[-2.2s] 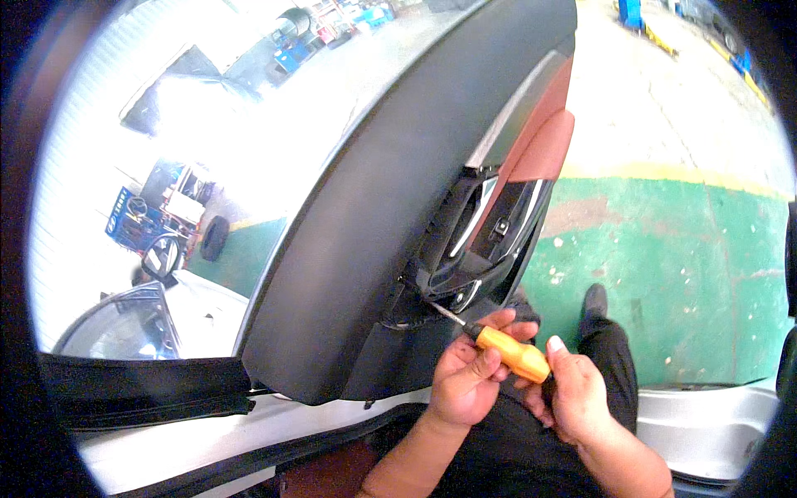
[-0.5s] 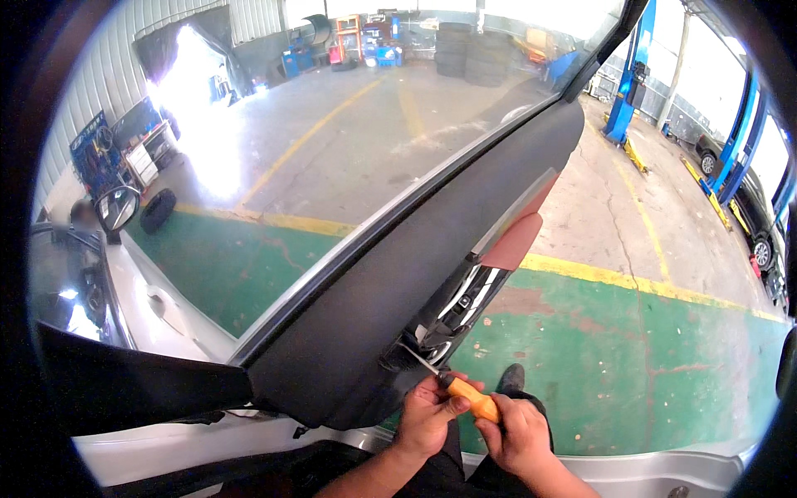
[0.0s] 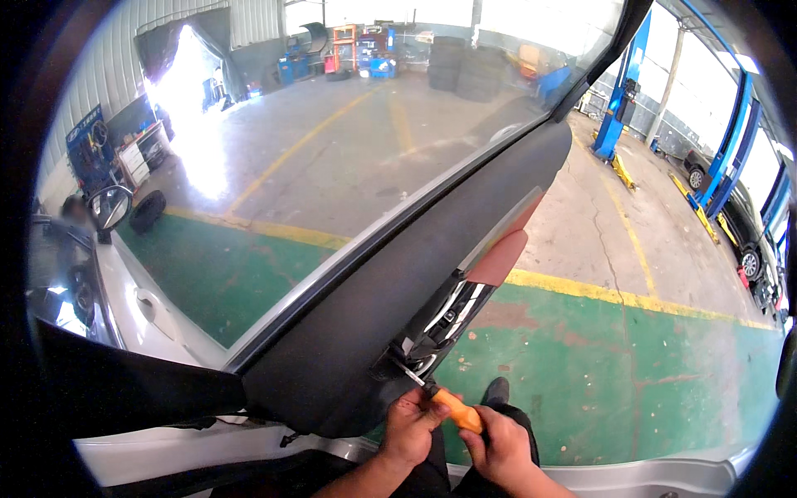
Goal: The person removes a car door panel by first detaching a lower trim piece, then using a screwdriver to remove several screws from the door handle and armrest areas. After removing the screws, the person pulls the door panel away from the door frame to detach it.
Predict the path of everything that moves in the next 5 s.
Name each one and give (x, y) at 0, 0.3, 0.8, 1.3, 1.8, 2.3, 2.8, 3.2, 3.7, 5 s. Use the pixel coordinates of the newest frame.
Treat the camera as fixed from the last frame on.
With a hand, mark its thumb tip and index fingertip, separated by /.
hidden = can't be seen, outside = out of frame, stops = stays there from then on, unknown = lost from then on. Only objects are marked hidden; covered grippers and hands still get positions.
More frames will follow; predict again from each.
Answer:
orange-handled screwdriver: (447, 403) (444, 402) (448, 401) (445, 397) (457, 393) (447, 395) (431, 409) (427, 431) (426, 419) (434, 415)
left hand: (441, 405)/(443, 385) (439, 405)/(447, 381) (441, 404)/(449, 384) (447, 407)/(450, 385) (441, 390)/(448, 375) (438, 398)/(442, 381) (391, 385)/(412, 368) (378, 393)/(402, 375) (376, 379)/(411, 366) (382, 384)/(413, 376)
right hand: (462, 430)/(478, 412) (474, 418)/(475, 416) (474, 421)/(473, 416) (465, 428)/(478, 406) (449, 446)/(460, 440) (460, 428)/(471, 392) (441, 441)/(464, 404) (422, 469)/(440, 430) (430, 450)/(445, 421) (447, 451)/(455, 417)

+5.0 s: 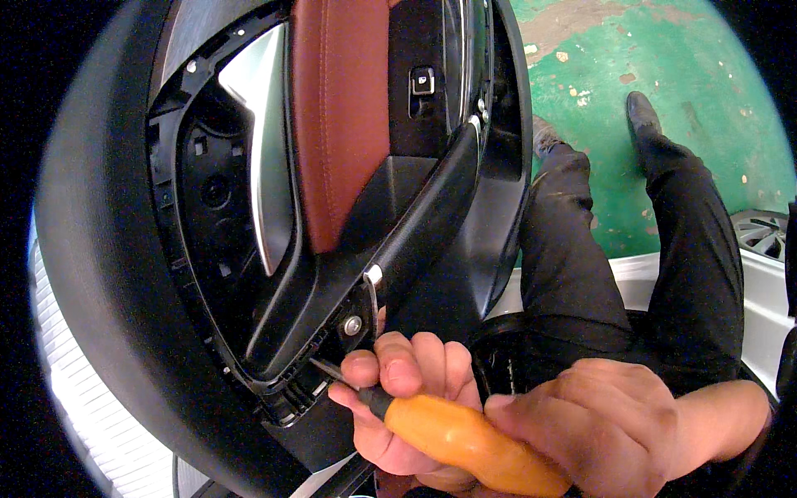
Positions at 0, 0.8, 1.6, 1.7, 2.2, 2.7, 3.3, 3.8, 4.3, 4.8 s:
orange-handled screwdriver: (438, 428) (455, 390) (653, 381) (677, 352) (687, 218) (702, 194) (671, 240) (644, 258) (611, 209) (580, 187)
small black screw: hidden hidden (497, 322) (529, 311) (587, 179) (608, 150) (567, 177) (530, 195) (479, 151) (471, 146)
left hand: (313, 399)/(338, 369) (408, 424)/(425, 323) (508, 336)/(518, 323) (522, 307)/(538, 301) (578, 180)/(583, 167) (601, 155)/(612, 147) (563, 184)/(567, 168) (520, 204)/(533, 180) (468, 166)/(490, 143) (470, 165)/(491, 140)
right hand: outside/(504, 413) (506, 432)/(497, 377) (677, 403)/(685, 361) (697, 377)/(702, 340) (707, 241)/(706, 220) (726, 193)/(712, 198) (711, 239)/(696, 239) (671, 297)/(668, 243) (636, 264)/(632, 214) (616, 227)/(604, 186)

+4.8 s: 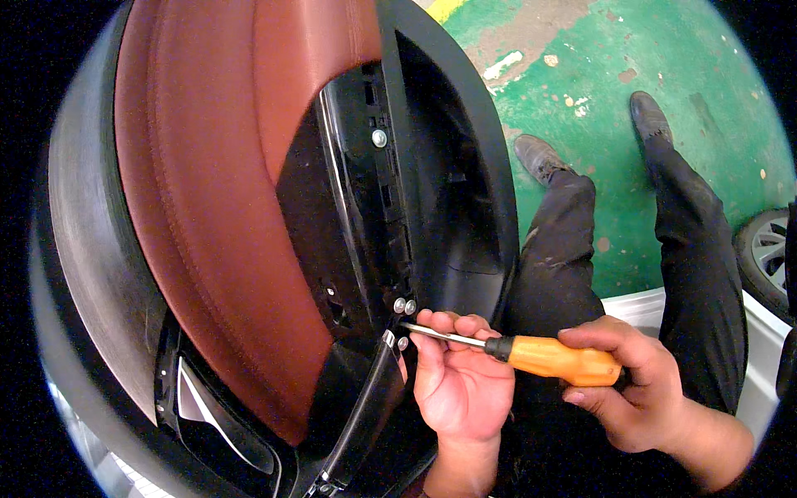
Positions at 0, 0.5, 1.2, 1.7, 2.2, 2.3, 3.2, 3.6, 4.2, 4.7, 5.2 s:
orange-handled screwdriver: (526, 354) (493, 349) (496, 357) (486, 373) (540, 365) (559, 356) (648, 309) (755, 280) (735, 164) hidden hidden
left hand: (406, 340)/(419, 316) (406, 349)/(421, 310) (446, 389)/(466, 320) (437, 391)/(433, 328) (417, 376)/(410, 318) (414, 376)/(410, 320) (526, 387)/(530, 365) (569, 361)/(555, 338) (602, 269)/(599, 257) unknown
right hand: (564, 396)/(563, 339) (520, 385)/(519, 331) (518, 417)/(529, 358) (556, 419)/(559, 357) (618, 402)/(610, 328) (638, 389)/(627, 317) (718, 233)/(689, 264) unknown

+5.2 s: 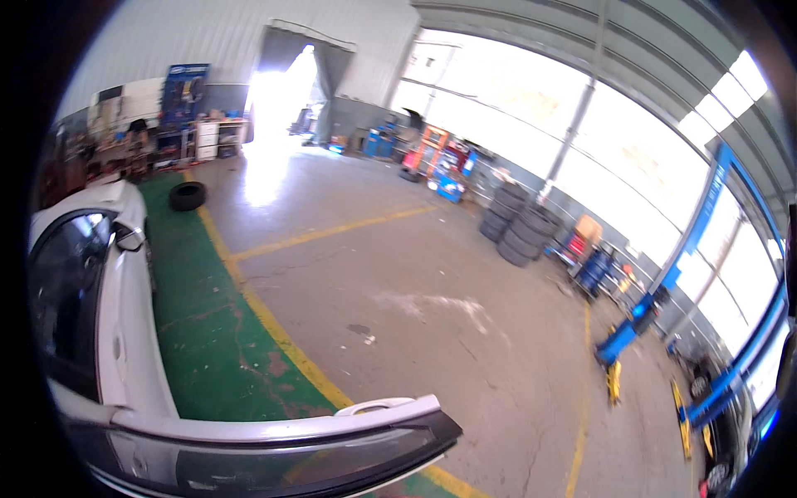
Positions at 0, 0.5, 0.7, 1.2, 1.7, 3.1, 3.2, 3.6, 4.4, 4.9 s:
orange-handled screwdriver: outside outside outside outside outside (319, 490) (313, 490) (308, 489) (278, 491) (256, 477)
left hand: outside (570, 492)/(563, 487) (555, 493)/(545, 489) outside outside outside (278, 495)/(275, 494) (261, 492)/(257, 489) (284, 496)/(277, 490) (261, 479)/(253, 471)
right hand: outside outside outside outside outside (314, 492)/(310, 470) (305, 487)/(299, 469) (298, 487)/(287, 472) outside/(289, 485) outside/(330, 497)

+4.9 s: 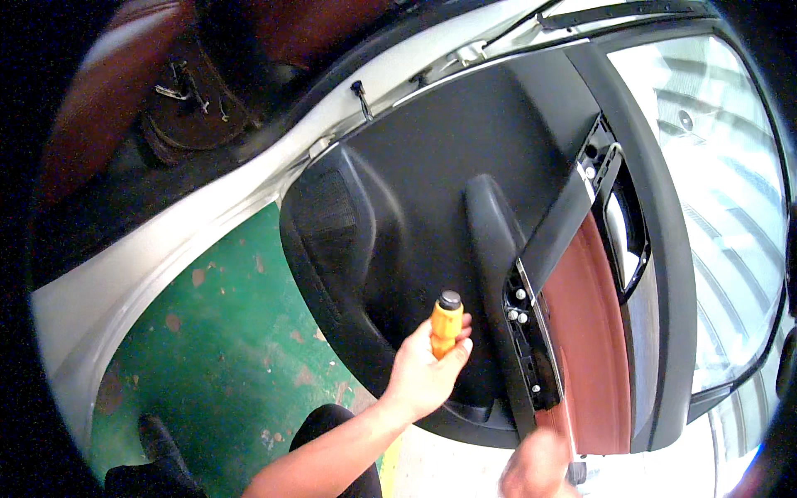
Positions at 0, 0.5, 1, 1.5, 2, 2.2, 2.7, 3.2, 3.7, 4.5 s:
orange-handled screwdriver: (446, 331) (454, 331) (541, 435) (552, 386) (531, 348) (574, 361) (512, 367) (592, 415) (524, 375) (605, 421)
left hand: (466, 343)/(463, 320) (478, 346)/(474, 340) (526, 440)/(534, 407) (466, 356)/(458, 333) (473, 355)/(464, 333) (473, 354)/(464, 332) (469, 348)/(460, 325) (476, 357)/(469, 336) (481, 357)/(475, 334) (480, 355)/(475, 329)
right hand: (498, 493)/(502, 481) (511, 493)/(524, 486) (500, 458)/(531, 403) (538, 418)/(594, 387) (500, 361)/(532, 320) (557, 395)/(612, 347) (481, 384)/(503, 357) (593, 481)/(667, 461) (507, 411)/(555, 379) (619, 459)/(681, 406)

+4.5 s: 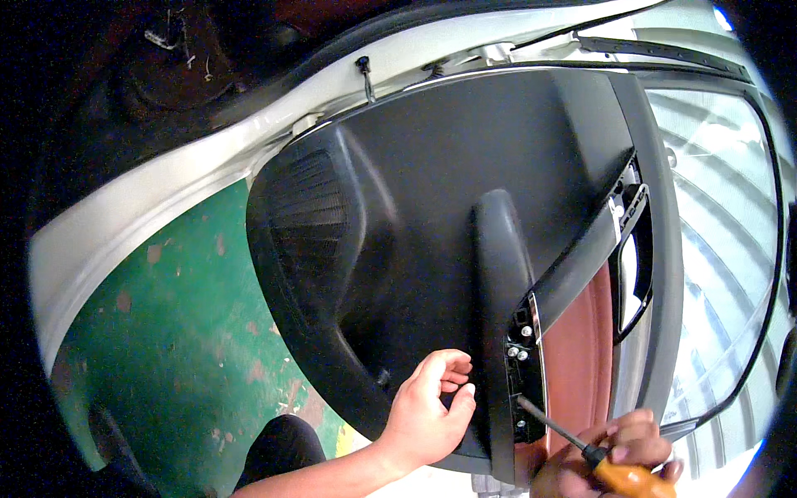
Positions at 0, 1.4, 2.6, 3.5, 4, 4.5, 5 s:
orange-handled screwdriver: (610, 471) hidden hidden (531, 475) (533, 479) (543, 485) (545, 475)
left hand: (468, 387)/(465, 360) outside unknown
right hand: outside/(681, 456) (572, 476)/(566, 464) (529, 495)/(541, 481) (518, 492)/(561, 487) (532, 490)/(545, 479) (545, 493)/(555, 478) (566, 480)/(556, 470)

